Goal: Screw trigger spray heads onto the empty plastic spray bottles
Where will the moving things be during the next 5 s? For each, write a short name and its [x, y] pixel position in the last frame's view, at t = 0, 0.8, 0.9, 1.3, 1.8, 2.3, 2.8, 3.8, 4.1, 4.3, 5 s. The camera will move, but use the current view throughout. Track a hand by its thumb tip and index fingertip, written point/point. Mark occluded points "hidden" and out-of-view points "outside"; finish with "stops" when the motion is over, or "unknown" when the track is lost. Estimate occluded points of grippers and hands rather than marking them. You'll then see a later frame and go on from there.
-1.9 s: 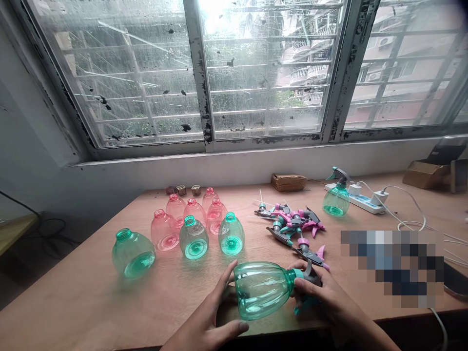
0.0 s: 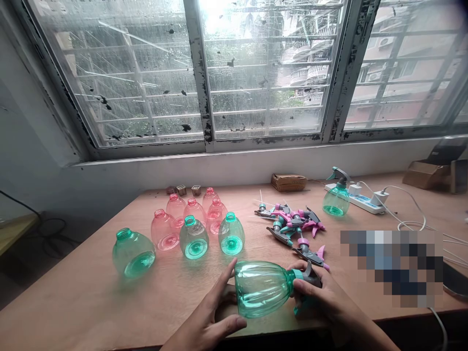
green translucent plastic bottle: [263, 288] [262, 287] [262, 288] [262, 286] [262, 286] [263, 287] [263, 287] [265, 298] [265, 298] [265, 299] [264, 285]
left hand: [242, 322]/[234, 262] [241, 321]/[232, 265] [242, 322]/[235, 266] [241, 321]/[232, 261] [241, 320]/[233, 261] [241, 323]/[234, 265] [239, 312]/[233, 262] [237, 299]/[239, 265] [237, 296]/[245, 273] [234, 297]/[241, 270] [246, 325]/[238, 266]

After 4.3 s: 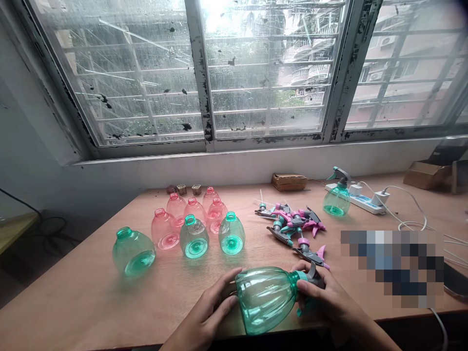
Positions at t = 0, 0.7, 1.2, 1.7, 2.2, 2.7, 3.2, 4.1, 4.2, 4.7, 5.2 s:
green translucent plastic bottle: [265, 298] [264, 284] [263, 283] [264, 283] [263, 285] [264, 285] [263, 283] [264, 284] [264, 283] [264, 283] [262, 286]
left hand: [235, 296]/[241, 270] [246, 325]/[238, 265] [245, 315]/[235, 259] [243, 310]/[237, 259] [243, 312]/[237, 261] [242, 311]/[237, 261] [243, 310]/[237, 260] [239, 300]/[240, 260] [240, 301]/[240, 260] [242, 310]/[238, 265] [241, 306]/[239, 262]

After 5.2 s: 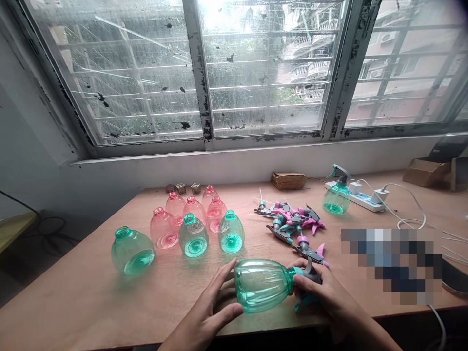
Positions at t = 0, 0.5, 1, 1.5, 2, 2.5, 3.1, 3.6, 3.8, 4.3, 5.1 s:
left hand: [241, 304]/[238, 261] [238, 301]/[237, 261] [236, 299]/[234, 264] [242, 316]/[237, 264] [242, 327]/[233, 260] [243, 321]/[234, 260] [241, 323]/[232, 261] [242, 317]/[233, 263] [241, 316]/[233, 263] [241, 317]/[233, 259] [246, 333]/[234, 260]

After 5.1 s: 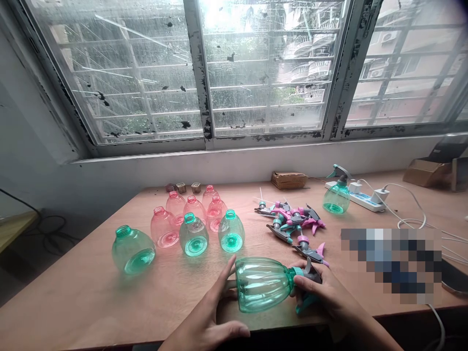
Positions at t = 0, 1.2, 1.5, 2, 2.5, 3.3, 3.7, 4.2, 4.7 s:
left hand: [246, 331]/[234, 259] [241, 317]/[235, 261] [239, 318]/[234, 259] [242, 327]/[239, 262] [242, 320]/[235, 261] [241, 312]/[234, 260] [241, 309]/[235, 259] [242, 309]/[235, 261] [243, 312]/[239, 261]

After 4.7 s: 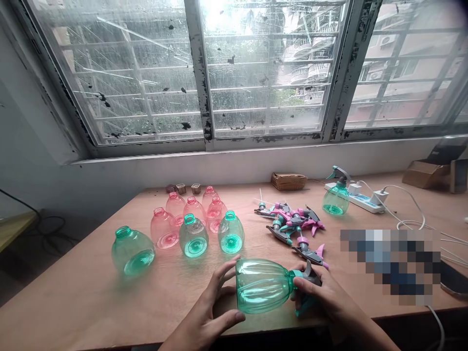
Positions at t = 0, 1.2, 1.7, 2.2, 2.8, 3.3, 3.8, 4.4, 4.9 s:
green translucent plastic bottle: [263, 285] [262, 284] [263, 284] [262, 285] [263, 286] [262, 298] [263, 296] [263, 299] [259, 292]
grey and teal trigger spray head: [306, 278] [306, 279] [306, 279] [306, 280] [307, 281] [308, 285] [309, 284] [312, 288] [301, 279]
left hand: [243, 314]/[238, 262] [241, 311]/[236, 261] [243, 315]/[235, 260] [241, 309]/[236, 262] [240, 317]/[234, 261] [243, 342]/[237, 268] outside/[235, 263] [247, 350]/[241, 265] [248, 338]/[242, 264]
right hand: [292, 277]/[293, 281] [291, 279]/[292, 277] [291, 279]/[293, 279] [292, 282]/[292, 280] [292, 283]/[292, 283] [294, 294]/[290, 287] [294, 296]/[287, 283] [298, 307]/[287, 287] [290, 281]/[285, 266]

